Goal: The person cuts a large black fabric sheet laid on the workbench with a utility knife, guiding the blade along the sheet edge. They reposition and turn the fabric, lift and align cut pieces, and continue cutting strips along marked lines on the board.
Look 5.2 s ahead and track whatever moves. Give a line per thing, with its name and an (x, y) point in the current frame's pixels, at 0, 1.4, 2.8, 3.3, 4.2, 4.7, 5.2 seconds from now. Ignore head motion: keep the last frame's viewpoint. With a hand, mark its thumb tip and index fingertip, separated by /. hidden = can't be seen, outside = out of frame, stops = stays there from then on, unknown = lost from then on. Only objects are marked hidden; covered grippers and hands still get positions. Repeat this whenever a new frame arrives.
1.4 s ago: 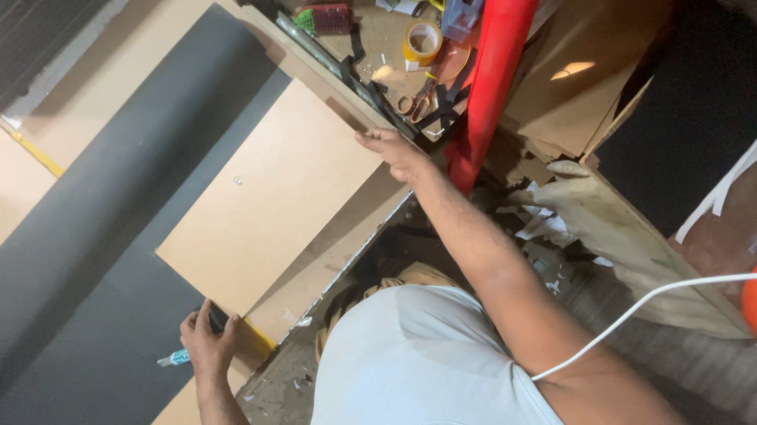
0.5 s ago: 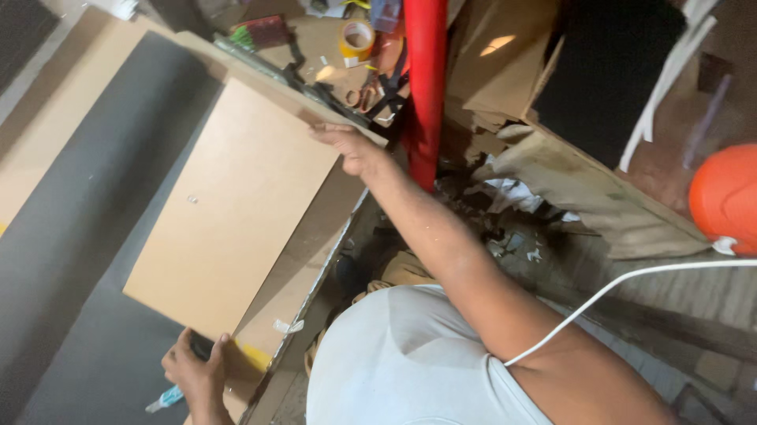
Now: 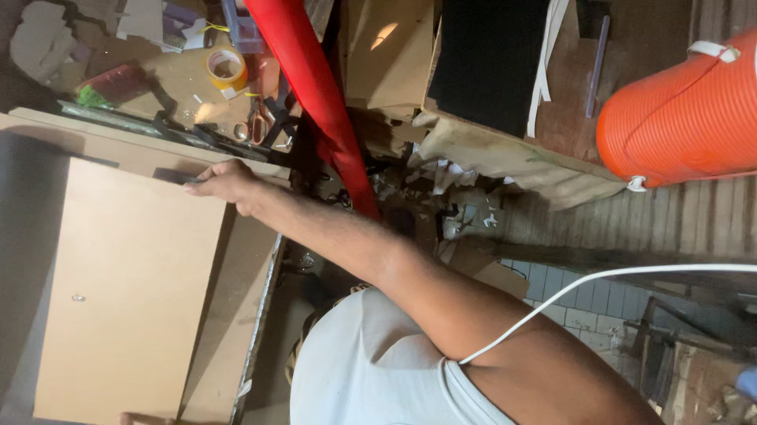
tan rectangular template board: (128, 295) (324, 140) stops
stack of black fabric pieces: (487, 61) (487, 61) (503, 12) outside (172, 261) (141, 317) (144, 325)
left hand: (171, 381)/(126, 393) (494, 90)/(459, 87) (495, 72)/(466, 82) (469, 24)/outside unknown
right hand: (167, 184)/(182, 181) outside (508, 67)/(486, 70) (529, 57)/(527, 47) (299, 129)/(288, 100) (243, 225)/(237, 194) (229, 235)/(215, 208)

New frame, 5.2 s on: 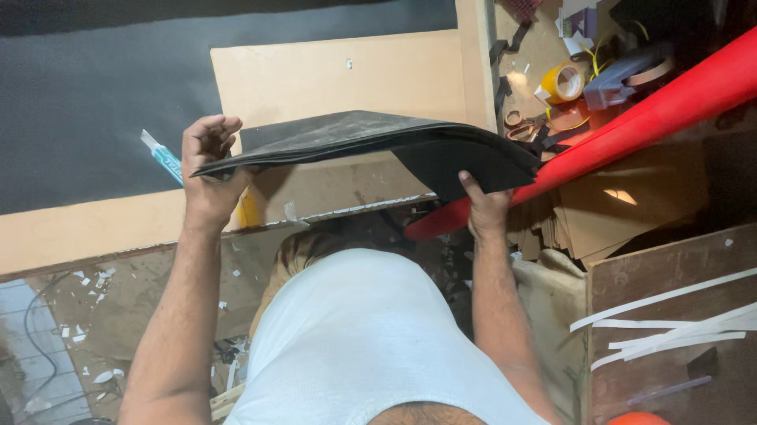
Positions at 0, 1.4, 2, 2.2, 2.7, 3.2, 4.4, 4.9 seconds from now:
stack of black fabric pieces: (367, 139) (344, 124) (345, 95) (339, 133) (333, 116) (339, 108) (326, 132) (292, 87)
left hand: (257, 159)/(226, 123) (224, 146)/(210, 128) (194, 131)/(175, 128) (224, 144)/(208, 127) (211, 126)/(204, 111) unknown
right hand: (459, 173)/(480, 151) (457, 170)/(473, 150) (475, 167)/(497, 152) (446, 168)/(461, 151) (440, 165)/(447, 153) (418, 187)/(424, 173) (377, 165)/(399, 176) (349, 150)/(347, 116)

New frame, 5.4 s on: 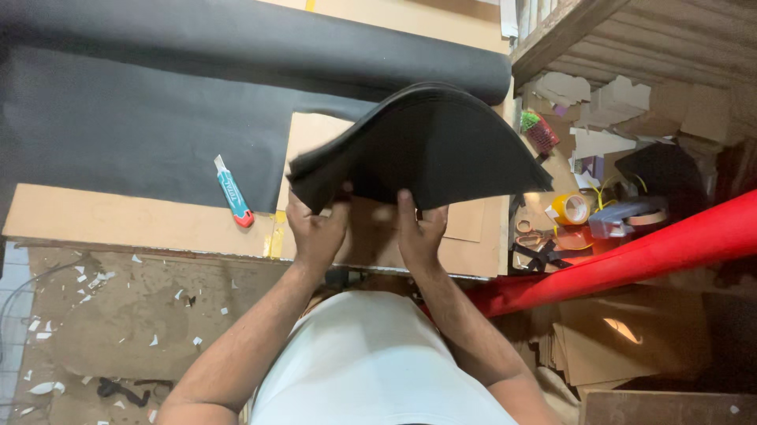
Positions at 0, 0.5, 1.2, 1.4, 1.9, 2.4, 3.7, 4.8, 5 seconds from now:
stack of black fabric pieces: (420, 148) (403, 122) (314, 130) (341, 165) (350, 184) (360, 187) (350, 184) stops
left hand: (346, 190)/(331, 165) (341, 161)/(339, 156) (355, 199)/(347, 190) (362, 216)/(364, 227) (362, 217)/(368, 222) (399, 249)/(398, 231) (391, 216)/(397, 202) (391, 226)/(398, 210) (392, 229)/(396, 212)
right hand: (402, 189)/(405, 182) (404, 179)/(410, 176) (441, 170)/(444, 157) (409, 153)/(411, 121) (453, 241)/(452, 238) (454, 234)/(462, 236) (459, 220)/(465, 231) (464, 222)/(464, 228) (468, 221)/(464, 231)

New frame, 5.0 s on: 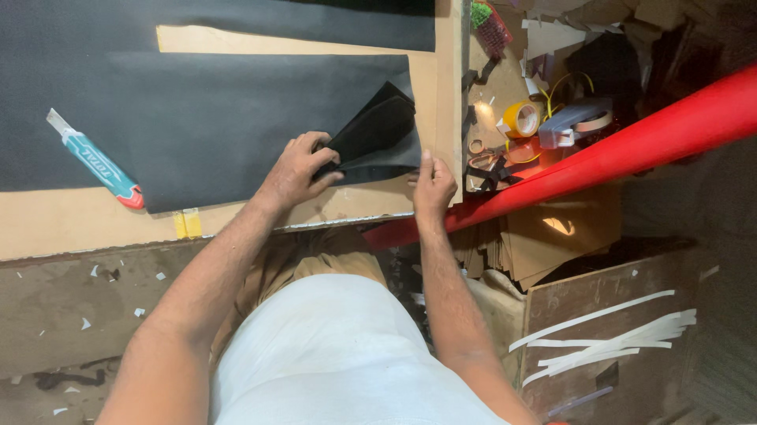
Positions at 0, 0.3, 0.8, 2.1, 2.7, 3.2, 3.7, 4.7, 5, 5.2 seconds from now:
stack of black fabric pieces: (270, 128) (269, 127) (269, 127) (274, 127) (275, 129) (272, 129) (273, 129) (335, 139) (407, 184) (473, 240)
left hand: (336, 178)/(338, 156) (337, 179)/(340, 157) (339, 183)/(340, 155) (336, 176)/(343, 153) (339, 182)/(343, 153) (337, 183)/(344, 155) (338, 182)/(347, 150) (290, 184)/(266, 162) (317, 240)/(297, 235) (407, 255)/(393, 248)
right hand: (421, 153)/(418, 164) (418, 154)/(417, 163) (422, 152)/(419, 158) (416, 156)/(430, 145) (420, 153)/(430, 142) (417, 152)/(429, 140) (419, 143)/(429, 130) (441, 176)/(451, 164) (527, 247)/(536, 235) (618, 331)/(628, 317)

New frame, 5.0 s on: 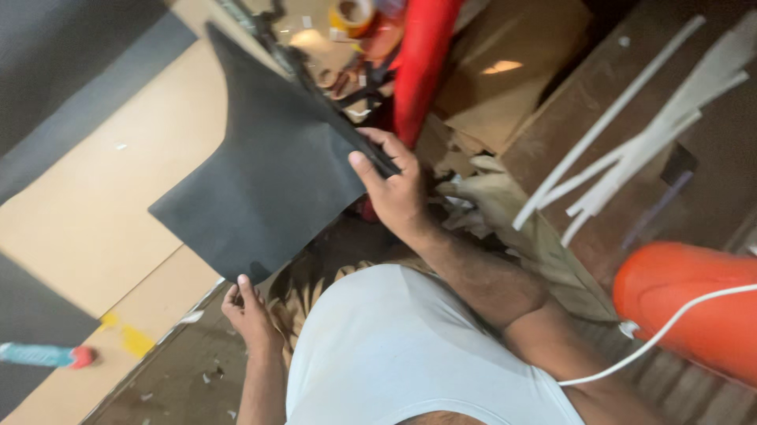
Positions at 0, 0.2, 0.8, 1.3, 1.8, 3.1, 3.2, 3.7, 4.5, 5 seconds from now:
tan rectangular template board: (124, 189) (124, 189) (124, 189) (124, 189) (124, 189) (153, 150) (120, 152) outside outside outside
stack of black fabric pieces: (270, 171) (381, 166) (617, 134) (585, 161) stops
teal utility knife: (41, 354) (41, 354) (41, 354) (41, 354) (41, 354) (104, 304) (126, 300) (149, 316) (178, 233) (197, 236)
left hand: (240, 276)/(236, 279) (329, 226)/(330, 223) (565, 182)/(554, 174) (535, 208)/(529, 213) (299, 303)/(298, 299) (121, 342)/(104, 333) (128, 338)/(113, 327) outside outside outside
right hand: (354, 156)/(358, 135) (507, 163)/(510, 139) outside (555, 233)/(556, 224) (400, 222)/(396, 210) (342, 53)/(337, 43) (325, 66)/(322, 51) (43, 279)/(47, 280) (119, 300)/(108, 283) (105, 316)/(101, 310)

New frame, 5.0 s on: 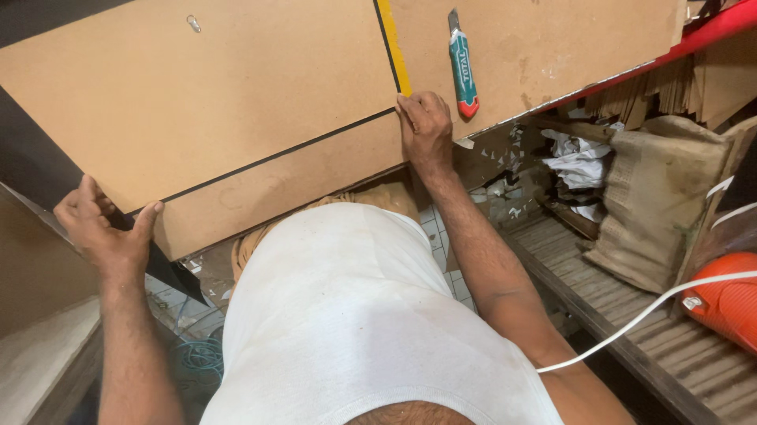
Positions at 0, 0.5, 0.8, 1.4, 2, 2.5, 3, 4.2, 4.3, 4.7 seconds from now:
tan rectangular template board: (207, 85) (208, 86) (220, 83) (231, 65) (250, 64) (243, 68) (223, 75) (217, 74) (218, 75) (199, 79)
teal utility knife: (462, 68) (462, 68) (462, 68) (462, 68) (462, 68) (462, 68) (462, 68) (462, 68) (462, 68) (470, 17)
left hand: (160, 211)/(96, 185) (157, 210)/(100, 184) (157, 213)/(111, 194) (147, 206)/(102, 190) (131, 205)/(85, 183) (137, 207)/(93, 188) (142, 208)/(104, 191) (139, 209)/(105, 194) (138, 207)/(104, 193) (134, 143)/(70, 141)
right hand: (399, 106)/(401, 98) (400, 105)/(403, 98) (399, 106)/(401, 94) (393, 105)/(394, 98) (388, 106)/(390, 102) (389, 105)/(390, 100) (394, 104)/(396, 101) (390, 105)/(394, 100) (394, 101)/(401, 91) (435, 9)/outside

